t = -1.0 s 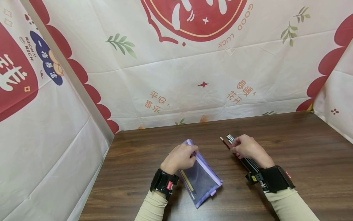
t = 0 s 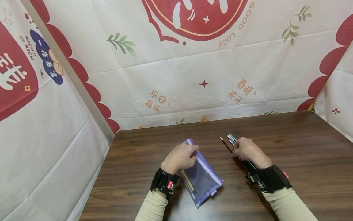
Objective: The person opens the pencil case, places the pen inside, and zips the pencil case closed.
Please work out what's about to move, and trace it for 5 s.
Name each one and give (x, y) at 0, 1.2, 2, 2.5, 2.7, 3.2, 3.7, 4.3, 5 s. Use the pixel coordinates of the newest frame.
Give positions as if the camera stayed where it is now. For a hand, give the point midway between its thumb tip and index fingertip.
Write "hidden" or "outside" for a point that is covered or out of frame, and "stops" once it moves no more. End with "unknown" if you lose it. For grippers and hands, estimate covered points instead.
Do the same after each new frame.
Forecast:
dark red pencil: (235, 157) (233, 157) (230, 156) (227, 154) (226, 152) (224, 147) (221, 145) (215, 148) (209, 153)
right hand: (239, 155) (241, 156) (236, 155) (232, 154) (231, 152) (229, 146) (226, 143) (221, 147) (216, 153)

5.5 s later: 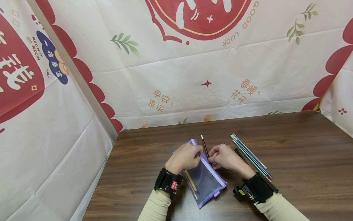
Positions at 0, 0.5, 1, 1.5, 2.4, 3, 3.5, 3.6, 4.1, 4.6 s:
right hand: (215, 159) (213, 161) (215, 163) (215, 163) (215, 163) (215, 163) (220, 156) (223, 153) (233, 149) (240, 147)

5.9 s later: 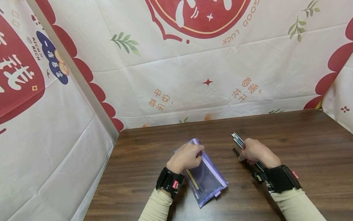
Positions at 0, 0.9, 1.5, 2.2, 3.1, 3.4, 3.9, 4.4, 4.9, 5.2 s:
black pen: (245, 163) (243, 163) (241, 162) (236, 158) (235, 157) (235, 156) (234, 155) (233, 154) (232, 152) (231, 151)
right hand: (247, 158) (247, 162) (244, 159) (239, 153) (238, 151) (238, 150) (238, 149) (237, 147) (236, 145) (236, 145)

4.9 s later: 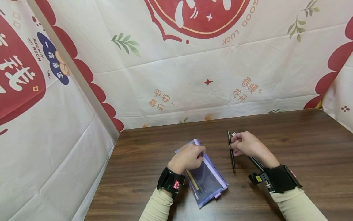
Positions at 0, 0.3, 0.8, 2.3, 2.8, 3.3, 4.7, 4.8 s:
black pen: (232, 152) (231, 151) (226, 152) (216, 157) (213, 158) (212, 160) stops
right hand: (236, 145) (236, 144) (231, 145) (220, 151) (219, 154) (217, 156) (215, 159) (215, 159)

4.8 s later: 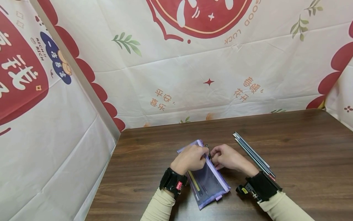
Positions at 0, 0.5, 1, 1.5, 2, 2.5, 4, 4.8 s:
right hand: (217, 159) (217, 159) (217, 159) (217, 160) (223, 153) (231, 147) (250, 149) (251, 153)

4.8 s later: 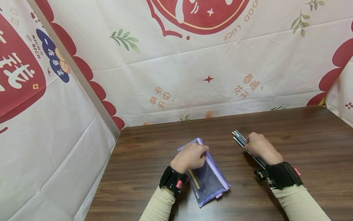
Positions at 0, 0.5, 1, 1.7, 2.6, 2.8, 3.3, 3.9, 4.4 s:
green pencil with white tip: (249, 155) (249, 156) (247, 156) (244, 157) (240, 158) (240, 157) (239, 156) (238, 154) (236, 152)

